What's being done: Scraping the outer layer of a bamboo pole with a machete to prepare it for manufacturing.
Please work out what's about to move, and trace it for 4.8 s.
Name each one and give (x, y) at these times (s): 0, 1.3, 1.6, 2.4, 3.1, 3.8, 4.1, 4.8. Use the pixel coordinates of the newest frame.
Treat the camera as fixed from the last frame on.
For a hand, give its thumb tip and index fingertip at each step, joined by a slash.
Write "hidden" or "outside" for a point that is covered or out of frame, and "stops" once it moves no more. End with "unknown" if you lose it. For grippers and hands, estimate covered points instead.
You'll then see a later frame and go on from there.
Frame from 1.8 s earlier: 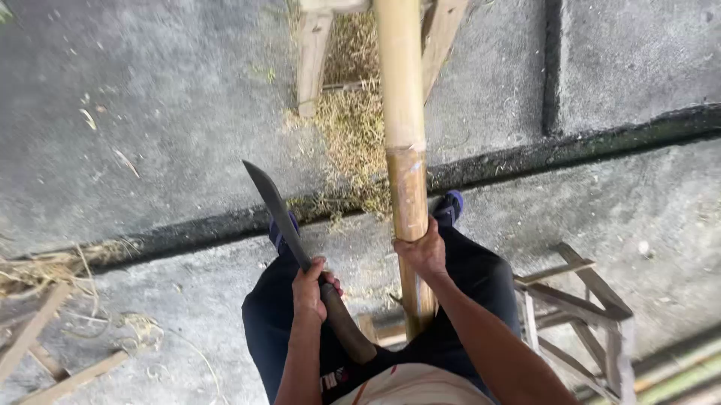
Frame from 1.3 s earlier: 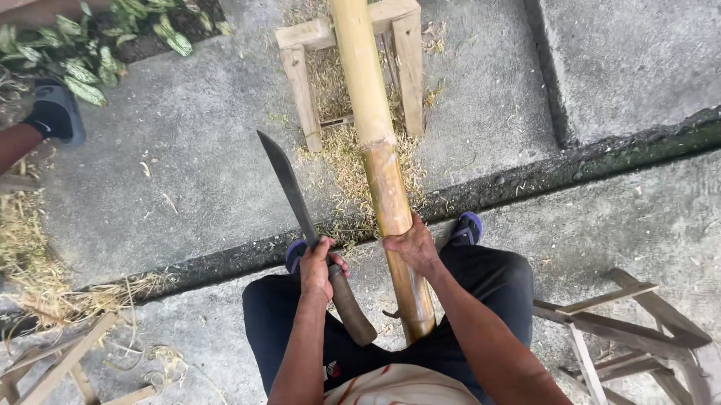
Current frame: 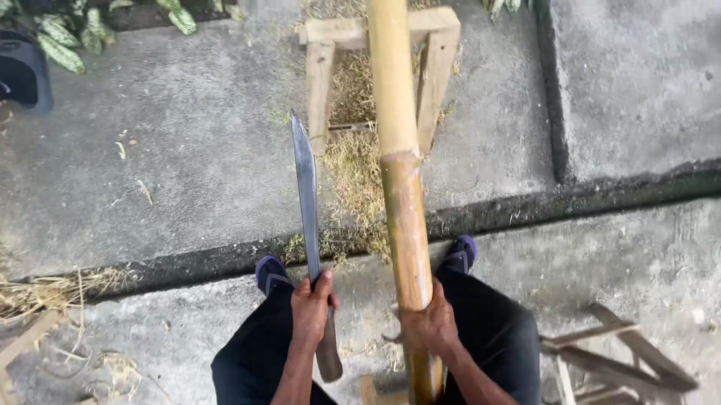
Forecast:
machete with wooden handle: (312, 247) (376, 229) (357, 158) (351, 129) (361, 142) (368, 274) (367, 318) (361, 150)
yellow bamboo pole: (403, 191) (400, 214) stops
left hand: (329, 266)/(333, 270) (364, 238)/(348, 249) (355, 163)/(337, 180) (359, 133)/(333, 142) (369, 147)/(341, 152) (375, 278)/(345, 282) (377, 325)/(348, 324) (368, 158)/(339, 173)
right hand: (399, 303)/(427, 274) (440, 206)/(448, 161) (434, 139)/(442, 114) (427, 125)/(450, 101) unknown

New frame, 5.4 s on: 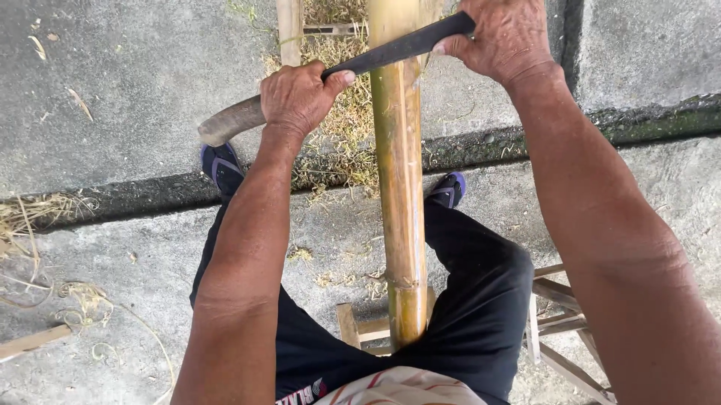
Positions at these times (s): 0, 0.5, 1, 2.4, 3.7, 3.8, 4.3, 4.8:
machete with wooden handle: (347, 69) (349, 145) (359, 273) (345, 67) (352, 175) (356, 212) (346, 103) (358, 266)
left hand: (352, 80)/(324, 94) (355, 155)/(324, 168) (359, 275)/(330, 278) (350, 70)/(318, 81) (357, 175)/(326, 192) (360, 211)/(329, 223) (348, 116)/(319, 130) (360, 272)/(330, 275)
right hand: (442, 53)/(465, 26) (434, 135)/(467, 120) (430, 276)/(452, 257) unknown

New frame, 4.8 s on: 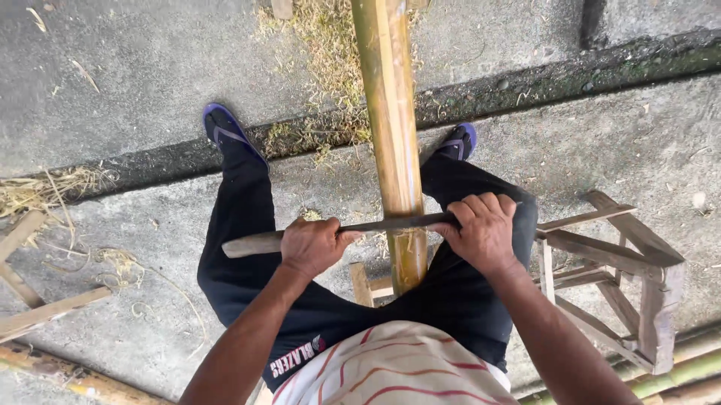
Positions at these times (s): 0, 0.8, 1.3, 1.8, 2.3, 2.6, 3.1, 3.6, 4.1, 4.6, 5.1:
machete with wooden handle: (356, 228) (357, 223) (353, 186) (350, 204) (357, 173) (362, 174) (361, 170) (350, 206) (353, 200) (330, 78) outside
left hand: (359, 235)/(330, 240) (359, 224)/(330, 229) (359, 190)/(330, 200) (353, 204)/(326, 207) (355, 190)/(333, 202) (356, 192)/(331, 199) (356, 182)/(334, 192) (350, 206)/(324, 210) (354, 203)/(330, 212) (337, 90)/(306, 106) outside/(304, 12)
right hand: (431, 226)/(450, 209) (431, 212)/(453, 194) (432, 172)/(456, 154) (429, 194)/(449, 172) (476, 370)/(480, 357) (463, 376)/(462, 367) (465, 164)/(491, 121) (435, 191)/(461, 170) (438, 185)/(456, 153) (422, 69)/(444, 46) outside

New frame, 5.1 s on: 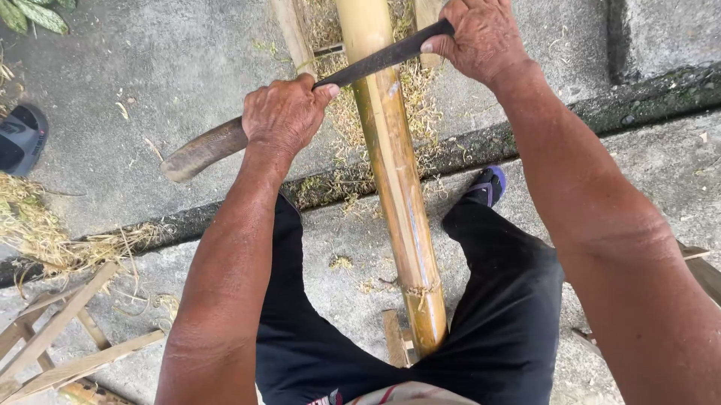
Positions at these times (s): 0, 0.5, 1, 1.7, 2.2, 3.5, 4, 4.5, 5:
machete with wooden handle: (332, 81) (337, 108) (374, 245) (325, 129) (325, 130) (314, 100) (335, 160) (352, 234) (331, 110)
left hand: (336, 93)/(312, 104) (342, 117)/(318, 133) (380, 252)/(354, 258) (325, 140)/(302, 158) (326, 139)/(302, 152) (320, 105)/(295, 117) (337, 167)/(314, 178) (355, 242)/(331, 245) (333, 120)/(308, 126)
right hand: (424, 56)/(449, 34) (421, 81)/(452, 57) (454, 216)/(476, 194) (409, 101)/(443, 78) (411, 97)/(440, 71) (412, 71)/(442, 43) (417, 130)/(452, 108) (436, 217)/(457, 192) (419, 77)/(448, 45)

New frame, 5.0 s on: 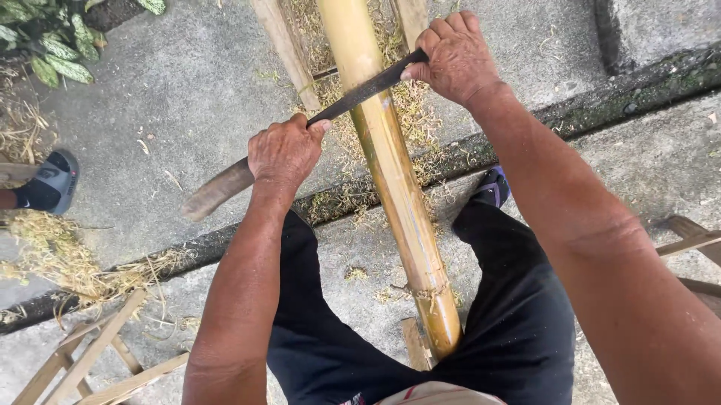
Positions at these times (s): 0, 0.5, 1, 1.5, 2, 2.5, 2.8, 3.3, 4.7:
machete with wooden handle: (324, 115) (358, 255) (315, 108) (315, 117) (321, 144) (339, 203) (315, 121) (322, 140) (370, 249)
left hand: (326, 122)/(304, 131) (364, 256)/(341, 266) (320, 120)/(299, 141) (324, 125)/(300, 141) (323, 152)/(302, 172) (341, 203)/(318, 216) (318, 133)/(300, 151) (326, 153)/(306, 168) (370, 255)/(346, 259)
right hand: (404, 78)/(428, 47) (440, 221)/(456, 197) (402, 75)/(426, 49) (402, 83)/(425, 55) (407, 112)/(434, 91) (423, 175)/(446, 149) (399, 89)/(429, 60) (410, 107)/(437, 82) (441, 218)/(461, 189)

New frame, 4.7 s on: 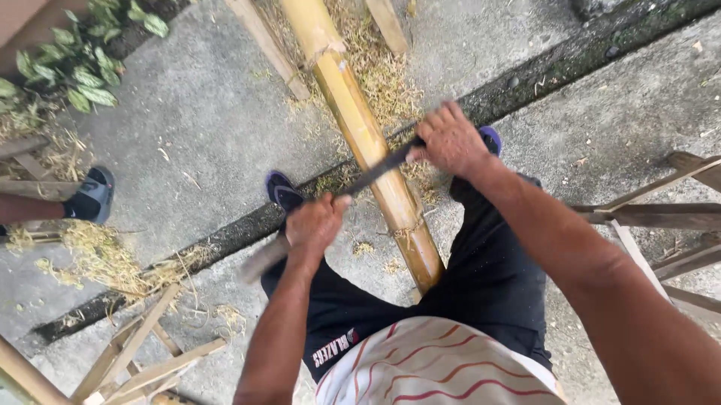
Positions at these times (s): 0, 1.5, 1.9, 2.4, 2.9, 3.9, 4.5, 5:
machete with wooden handle: (347, 192) (337, 155) (338, 147) (338, 176) (352, 211) (352, 226) (343, 198) (340, 188)
left hand: (346, 195)/(329, 207) (337, 158)/(322, 176) (340, 154)/(328, 173) (340, 190)/(325, 203) (357, 216)/(342, 226) (351, 230)/(337, 238) (343, 208)/(331, 217) (335, 194)/(323, 202)
right hand: (407, 157)/(423, 131) (391, 115)/(409, 88) (395, 105)/(412, 76) (397, 143)/(410, 115) (418, 175)/(430, 145) (411, 181)/(425, 149) (407, 170)/(425, 144) (402, 156)/(418, 129)

